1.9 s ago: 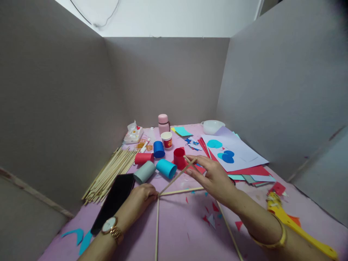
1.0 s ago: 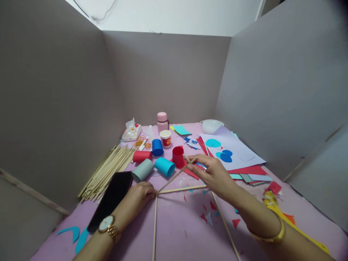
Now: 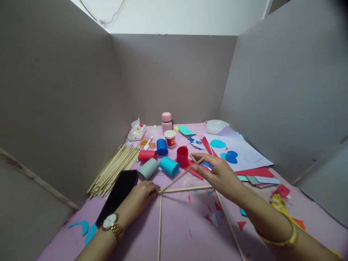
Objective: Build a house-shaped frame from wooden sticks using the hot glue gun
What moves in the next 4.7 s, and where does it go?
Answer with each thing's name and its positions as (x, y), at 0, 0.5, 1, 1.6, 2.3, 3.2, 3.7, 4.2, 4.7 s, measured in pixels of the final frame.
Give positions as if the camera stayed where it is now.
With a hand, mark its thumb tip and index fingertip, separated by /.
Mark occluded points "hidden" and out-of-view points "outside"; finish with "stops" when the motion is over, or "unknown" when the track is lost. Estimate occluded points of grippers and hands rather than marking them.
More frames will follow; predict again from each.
left hand: (158, 193)/(162, 192) (157, 195)/(162, 192) (171, 190)/(174, 182) (181, 181)/(183, 180) (179, 178)/(182, 177) (159, 190)/(161, 188) (161, 186)/(164, 184) (154, 198)/(156, 198) (157, 213)/(159, 221)
right hand: (192, 166)/(188, 157) (192, 170)/(190, 156) (193, 173)/(191, 155) (194, 171)/(190, 155) (191, 161)/(187, 161) (192, 162)/(188, 165) (192, 163)/(189, 168) stops

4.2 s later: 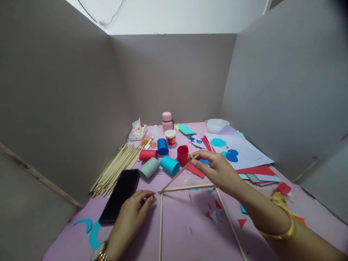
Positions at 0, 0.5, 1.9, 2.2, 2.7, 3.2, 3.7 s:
left hand: (155, 196)/(156, 196) (158, 211)/(160, 218) (164, 217)/(163, 226) (166, 221)/(163, 231) (165, 209)/(163, 216) (165, 201)/(163, 209) (164, 201)/(159, 211)
right hand: (191, 161)/(188, 165) (193, 161)/(189, 166) (196, 166)/(193, 170) (198, 167)/(195, 173) (197, 158)/(192, 162) (195, 156)/(192, 157) (195, 157)/(191, 154)

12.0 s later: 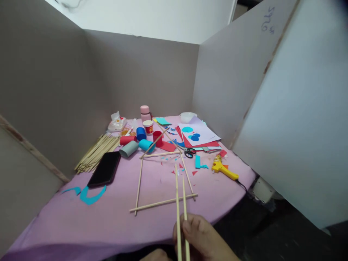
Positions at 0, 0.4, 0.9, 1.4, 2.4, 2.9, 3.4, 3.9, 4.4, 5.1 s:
wooden stick: (178, 217) (159, 205) (135, 189) (115, 175) (132, 186) (143, 183) (151, 178) (155, 180) (155, 180) (159, 177)
wooden stick: (185, 216) (181, 210) (175, 203) (204, 164) (196, 172) (191, 175) (185, 176) (181, 182) (181, 182) (176, 183)
right hand: (183, 221)/(178, 242) (175, 209)/(171, 190) (171, 199)/(164, 202) (199, 173)/(198, 179) (193, 184)/(192, 188) (191, 185)/(192, 193) (188, 186)/(189, 194) (188, 189)/(186, 196) stops

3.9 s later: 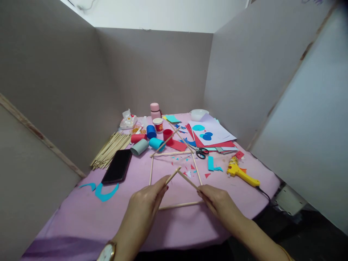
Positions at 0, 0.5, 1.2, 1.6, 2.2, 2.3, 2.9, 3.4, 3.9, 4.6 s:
house-shaped wooden stick frame: (175, 170) (175, 170) (175, 170) (175, 170) (172, 171) (172, 170) (170, 159) (170, 157) (169, 161) (171, 164)
wooden stick: (166, 183) (167, 183) (171, 180) (138, 165) (145, 180) (145, 179) (146, 167) (146, 165) (145, 171) (147, 174)
wooden stick: (193, 185) (193, 184) (188, 186) (207, 157) (190, 170) (190, 169) (188, 157) (188, 155) (186, 160) (188, 164)
turquoise paper roll: (157, 144) (157, 144) (157, 144) (157, 144) (157, 144) (157, 144) (156, 140) (157, 136) stops
grey-green paper roll: (140, 147) (140, 147) (140, 147) (140, 147) (140, 147) (140, 147) (139, 144) (142, 141) stops
dark blue paper roll: (151, 132) (151, 132) (151, 132) (151, 132) (151, 132) (151, 132) (147, 129) (146, 127) (147, 126) (149, 127)
red paper strip: (178, 146) (178, 146) (178, 146) (178, 146) (178, 146) (178, 146) (175, 143) (173, 141) stops
left hand: (165, 189)/(171, 178) (167, 188)/(174, 173) (176, 185)/(179, 184) (147, 166)/(144, 176) (147, 181)/(146, 190) (147, 180)/(146, 189) (148, 168)/(147, 176) (147, 165)/(146, 173) (147, 170)/(146, 178) (150, 173)/(148, 181)
right hand: (201, 193)/(199, 201) (201, 193)/(196, 198) (199, 194)/(196, 200) (209, 166)/(211, 173) (197, 178)/(200, 183) (197, 177)/(200, 183) (193, 165)/(198, 170) (191, 162)/(197, 168) (192, 167)/(196, 172) (194, 171)/(198, 176)

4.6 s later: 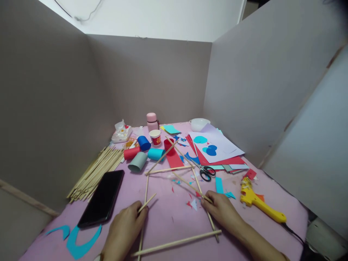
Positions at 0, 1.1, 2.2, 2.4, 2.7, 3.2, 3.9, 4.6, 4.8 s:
wooden stick: (142, 207) (127, 225) (150, 224) (149, 222) (153, 221) (163, 223) (176, 225) stops
wooden stick: (194, 190) (226, 192) (226, 196) (223, 201) (217, 212) (200, 221) (193, 223) (191, 223) (190, 220)
left hand: (146, 206)/(144, 217) (130, 216)/(135, 201) (154, 228)/(157, 208) (155, 227)/(157, 210) (157, 227)/(162, 215) (166, 230)/(173, 220) (174, 235)/(183, 220) (179, 231)/(184, 231) (179, 231)/(186, 218)
right hand: (203, 200)/(208, 208) (219, 213)/(215, 214) (221, 214)/(217, 219) (220, 218)/(217, 225) (218, 226)/(213, 230) (215, 232)/(205, 235) (213, 232)/(204, 238) stops

